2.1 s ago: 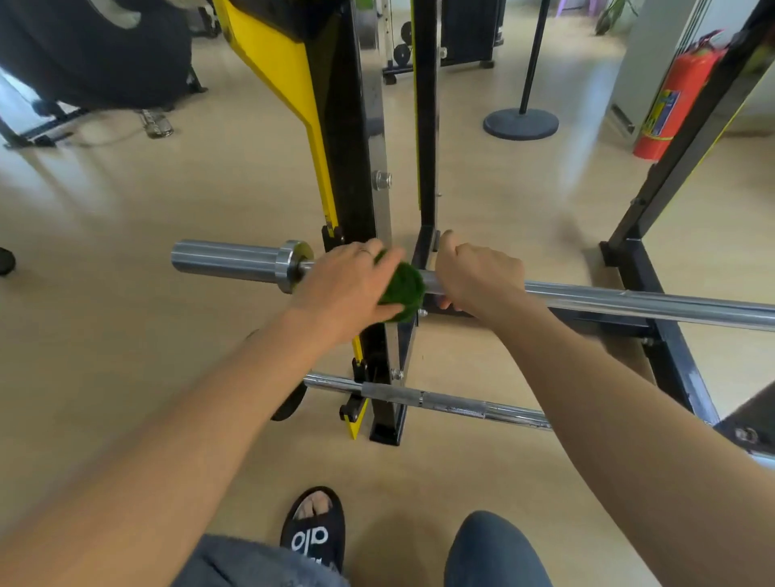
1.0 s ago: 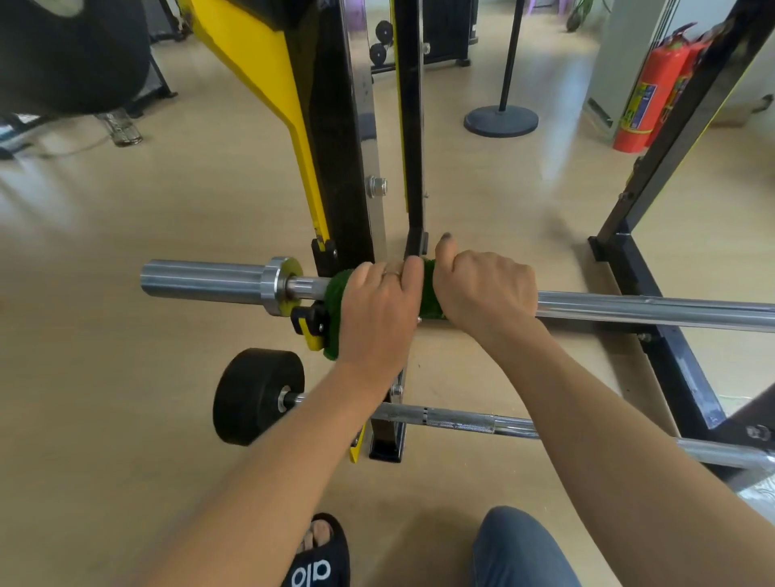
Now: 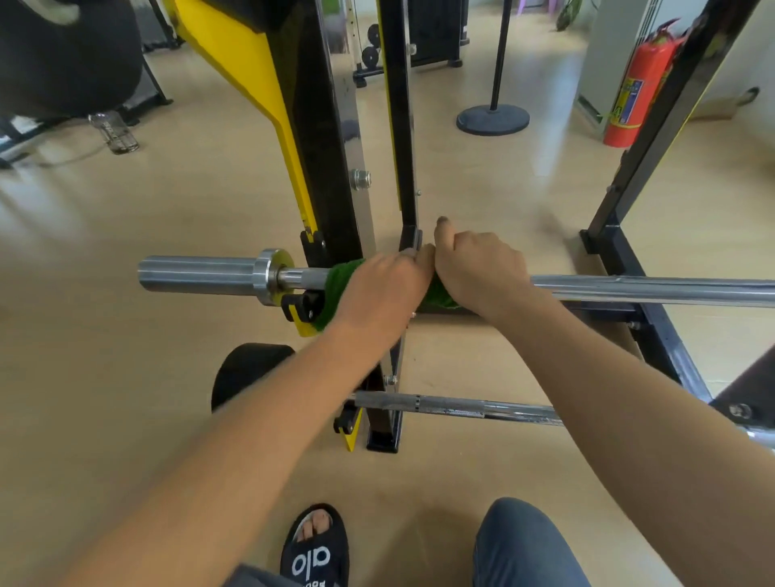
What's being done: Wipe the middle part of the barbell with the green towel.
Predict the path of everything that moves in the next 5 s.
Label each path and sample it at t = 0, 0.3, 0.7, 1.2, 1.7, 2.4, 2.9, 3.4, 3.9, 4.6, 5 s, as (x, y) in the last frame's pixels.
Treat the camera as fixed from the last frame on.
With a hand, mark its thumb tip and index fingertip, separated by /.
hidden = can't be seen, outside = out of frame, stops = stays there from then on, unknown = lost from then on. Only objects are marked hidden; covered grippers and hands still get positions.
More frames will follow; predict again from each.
green towel: (381, 290) (415, 285) (448, 287) (484, 292) (458, 293) (499, 313) (482, 281) (555, 315) (633, 295) (693, 287) outside
left hand: (411, 292)/(416, 268) (397, 293)/(399, 257) (449, 298)/(458, 268) (533, 295)/(528, 272) (512, 291)/(507, 274) (507, 336)/(483, 324) (554, 297)/(561, 281) (594, 324)/(586, 313) (730, 288)/(730, 281) (745, 303)/(758, 287) outside
right hand: (436, 229)/(440, 231) (533, 262)/(529, 216) (548, 256)/(539, 218) (570, 230)/(565, 220) (629, 252)/(614, 265) (651, 252)/(619, 273) (629, 257)/(624, 255) (634, 254)/(632, 231) (774, 233)/(752, 242) outside outside

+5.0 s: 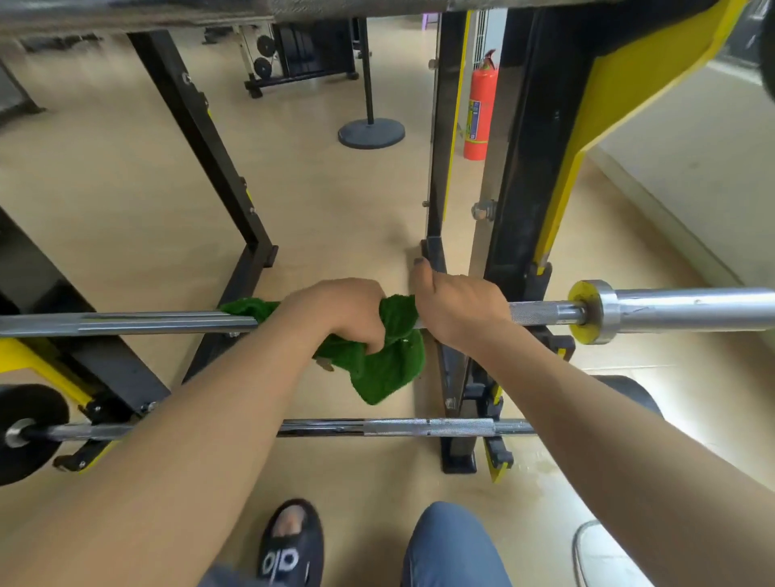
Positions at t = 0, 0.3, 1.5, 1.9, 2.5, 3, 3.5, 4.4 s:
green towel: (363, 349) (400, 334) (458, 320) (439, 320) (459, 317) (488, 313) (554, 302) (524, 339)
left hand: (370, 348)/(371, 339) (404, 331)/(401, 321) (473, 320)/(470, 302) (476, 316)/(474, 300) (523, 317)/(506, 295) (534, 312)/(527, 289) (582, 315)/(590, 283) (595, 326)/(591, 287)
right hand: (421, 289)/(428, 248) (429, 260)/(425, 272) (592, 277)/(592, 262) (591, 276)/(594, 255) (610, 268)/(593, 266) (627, 251)/(576, 264) (673, 236)/(597, 248) (630, 247)/(572, 253)

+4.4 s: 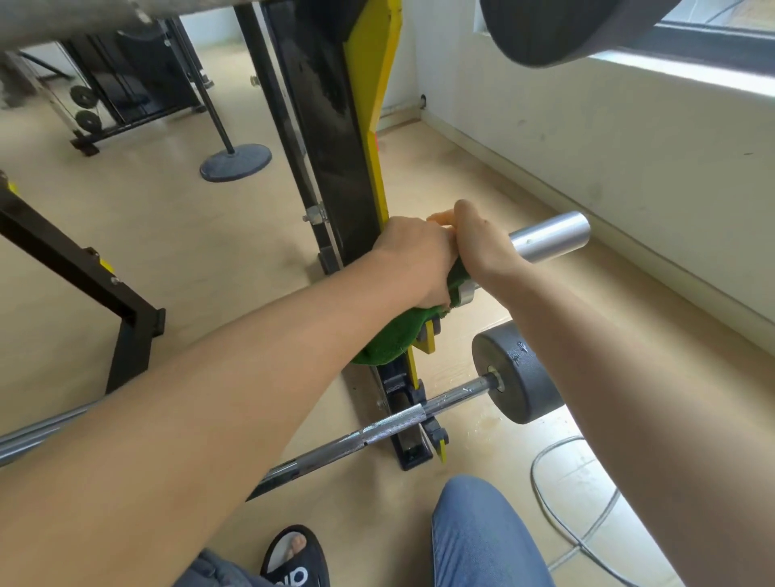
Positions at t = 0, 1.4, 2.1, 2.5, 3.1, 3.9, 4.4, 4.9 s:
green towel: (406, 321) (415, 315) (421, 315) (467, 261) (450, 263) (488, 274) (499, 259) (470, 272)
left hand: (458, 287)/(444, 253) (396, 316)/(441, 275) (412, 294)/(441, 261) (497, 259)/(469, 235) (493, 253)/(471, 228) (485, 288)/(469, 234) (462, 289)/(457, 229) (451, 264)/(454, 230)
right hand: (459, 208)/(419, 228) (463, 219)/(418, 232) (478, 198)/(428, 214) (505, 188)/(466, 188) (503, 217)/(475, 225) (472, 234)/(468, 246) (504, 214)/(499, 215) (478, 219)/(472, 235)

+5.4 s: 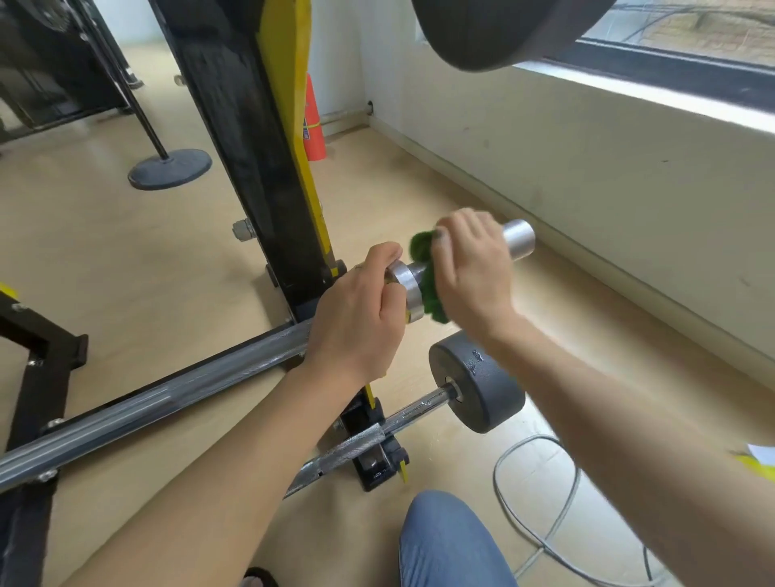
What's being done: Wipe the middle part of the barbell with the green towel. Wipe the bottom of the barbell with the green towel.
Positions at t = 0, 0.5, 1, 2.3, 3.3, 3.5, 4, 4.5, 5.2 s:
green towel: (434, 274) (467, 250) (479, 235) (455, 309) (485, 229) (479, 224) (503, 225) (491, 245) (443, 271)
left hand: (390, 275)/(400, 246) (387, 259)/(403, 246) (387, 265)/(402, 248) (400, 277)/(404, 247) (391, 278)/(405, 249) (391, 276)/(403, 253) stops
right hand: (442, 224)/(440, 245) (486, 197)/(482, 223) (486, 185)/(504, 219) (454, 289)/(434, 280) (453, 186)/(485, 192) (405, 211)/(439, 222) (452, 202)/(477, 224) (469, 224)/(483, 251) (441, 263)/(450, 281)

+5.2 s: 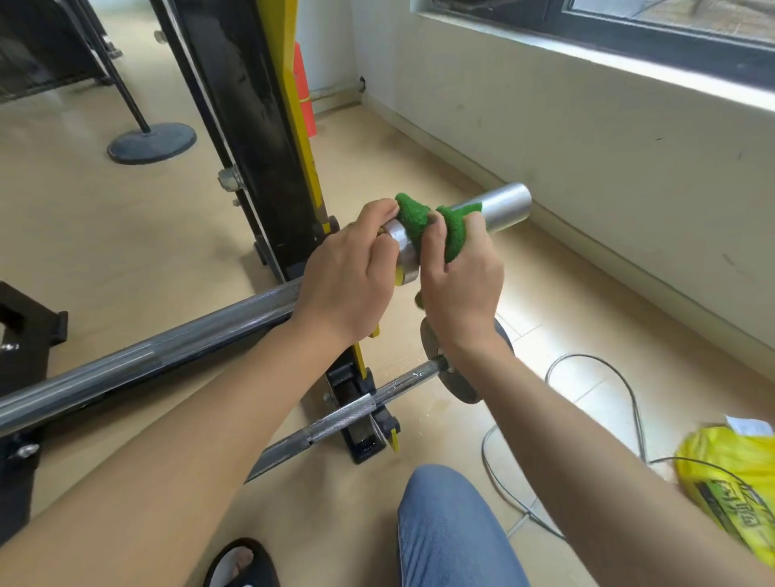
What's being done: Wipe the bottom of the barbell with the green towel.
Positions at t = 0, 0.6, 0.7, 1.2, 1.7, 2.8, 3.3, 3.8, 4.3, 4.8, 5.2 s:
green towel: (438, 230) (439, 336) (445, 334) (407, 361) (380, 392) (424, 392) (415, 384) (417, 386) (401, 392) (393, 399) (354, 408)
left hand: (381, 227)/(396, 201) (373, 395)/(364, 370) (372, 401)/(347, 372) (360, 425)/(352, 392) (358, 431)/(346, 393) (347, 464)/(327, 408) (350, 471)/(328, 405) stops
right hand: (437, 220)/(445, 241) (432, 314)/(439, 298) (440, 321)/(452, 319) (407, 341)/(413, 334) (377, 382)/(381, 388) (441, 396)/(437, 395) (410, 383)/(396, 373) (428, 384)/(413, 371) (396, 378)/(391, 377) (383, 387)/(389, 392) (319, 418)/(340, 410)

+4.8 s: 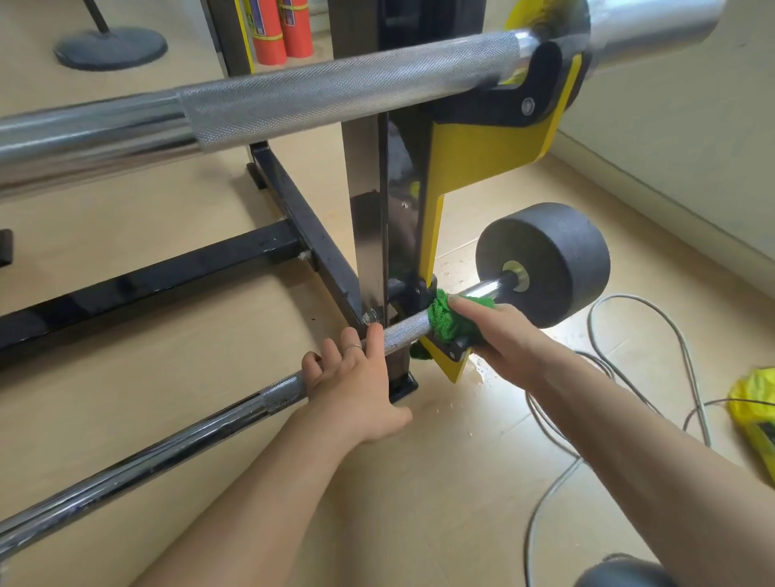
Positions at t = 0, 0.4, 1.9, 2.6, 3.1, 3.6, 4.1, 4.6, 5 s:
green towel: (453, 320) (423, 318) (371, 366) (369, 351) (408, 337) (409, 330) (342, 373) (275, 413) (306, 390)
left hand: (408, 403)/(377, 327) (405, 401)/(375, 330) (373, 382)/(332, 327) (368, 354)/(334, 315) (417, 334)/(387, 310) (418, 332)/(388, 309) (347, 371)/(317, 335) (308, 354)/(302, 390) (328, 359)/(298, 372)
right hand: (446, 302)/(445, 314) (376, 330)/(402, 321) (387, 293)/(405, 310) (447, 307)/(447, 289) (454, 298)/(441, 305) (442, 293)/(439, 291) (437, 300)/(445, 311) (342, 314)/(346, 342) (319, 339)/(316, 297)

